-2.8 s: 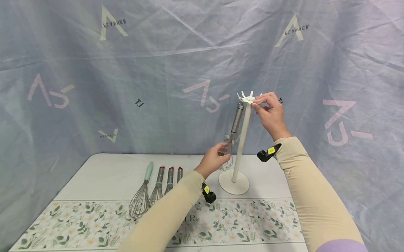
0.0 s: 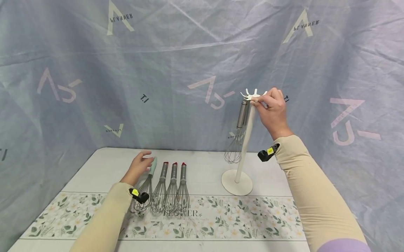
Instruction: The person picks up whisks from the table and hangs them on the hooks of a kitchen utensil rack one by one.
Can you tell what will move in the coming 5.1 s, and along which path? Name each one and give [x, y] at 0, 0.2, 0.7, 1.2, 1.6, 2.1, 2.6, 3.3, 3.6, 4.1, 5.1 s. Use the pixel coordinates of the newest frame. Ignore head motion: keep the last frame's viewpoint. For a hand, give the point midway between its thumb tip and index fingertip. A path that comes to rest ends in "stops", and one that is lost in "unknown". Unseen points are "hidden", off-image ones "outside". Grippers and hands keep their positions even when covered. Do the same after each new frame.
mint-handled whisk: [148, 182] [148, 182] [147, 181] [149, 180] [147, 181] [146, 179] [150, 167] [164, 149] [168, 145] [180, 136] [209, 132]
left hand: [152, 155] [149, 161] [150, 172] [151, 174] [149, 174] [147, 170] [151, 159] [164, 142] [171, 136] [183, 130] [211, 125]

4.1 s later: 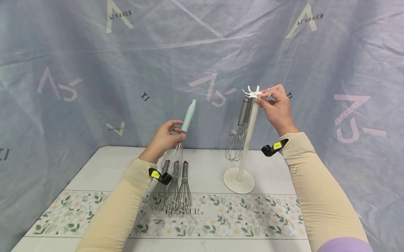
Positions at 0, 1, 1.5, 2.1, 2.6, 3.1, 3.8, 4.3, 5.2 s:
mint-handled whisk: [180, 138] [208, 134] [218, 134] [228, 135] [235, 136] [241, 138] [248, 135] [249, 134] [243, 129]
left hand: [184, 129] [212, 124] [222, 126] [229, 125] [232, 126] [236, 129] [240, 139] [238, 148] [202, 145]

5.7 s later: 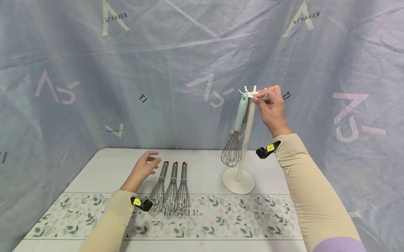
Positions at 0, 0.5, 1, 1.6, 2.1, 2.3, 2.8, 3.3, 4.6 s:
red-tipped steel whisk: [160, 184] [160, 184] [150, 188] [146, 187] [149, 190] [151, 190] [149, 184] [154, 172] [174, 155]
left hand: [160, 155] [157, 176] [161, 179] [162, 180] [161, 181] [161, 180] [157, 173] [162, 158] [177, 141]
right hand: [255, 97] [252, 95] [247, 94] [245, 95] [250, 98] stops

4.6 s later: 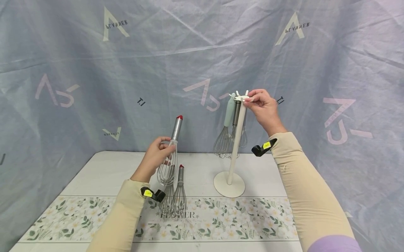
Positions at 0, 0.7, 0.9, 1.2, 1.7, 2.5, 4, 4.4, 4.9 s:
red-tipped steel whisk: [172, 148] [186, 141] [188, 139] [193, 138] [204, 133] [214, 129] [216, 130] [221, 131] [222, 131]
left hand: [174, 143] [188, 137] [191, 136] [195, 134] [206, 129] [217, 125] [218, 128] [221, 136] [220, 139]
right hand: [246, 102] [246, 102] [244, 102] [240, 103] [237, 101] [240, 102] [240, 101] [240, 101] [244, 102]

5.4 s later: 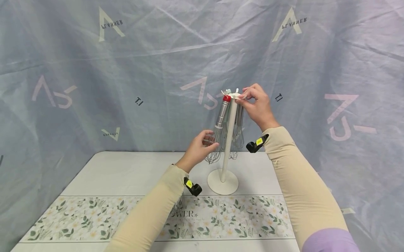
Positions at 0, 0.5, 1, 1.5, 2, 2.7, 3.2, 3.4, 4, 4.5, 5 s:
red-tipped steel whisk: [163, 179] [163, 179] [163, 179] [163, 179] [163, 179] [163, 179] [161, 182] [158, 182] [154, 177] [150, 175] [150, 161]
left hand: [217, 138] [217, 139] [218, 143] [199, 147] [179, 158] [169, 168] [169, 174] [169, 176] [168, 174] [166, 169] [166, 159]

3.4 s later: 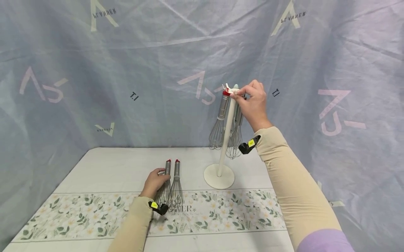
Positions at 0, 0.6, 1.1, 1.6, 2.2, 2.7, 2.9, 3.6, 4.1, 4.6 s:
red-tipped steel whisk: [166, 182] [161, 178] [159, 176] [162, 163] [165, 153] [171, 143] [176, 141] [194, 132] [203, 124] [209, 123]
left hand: [167, 172] [165, 171] [164, 166] [164, 155] [169, 142] [176, 131] [180, 127] [194, 117] [204, 111] [210, 110]

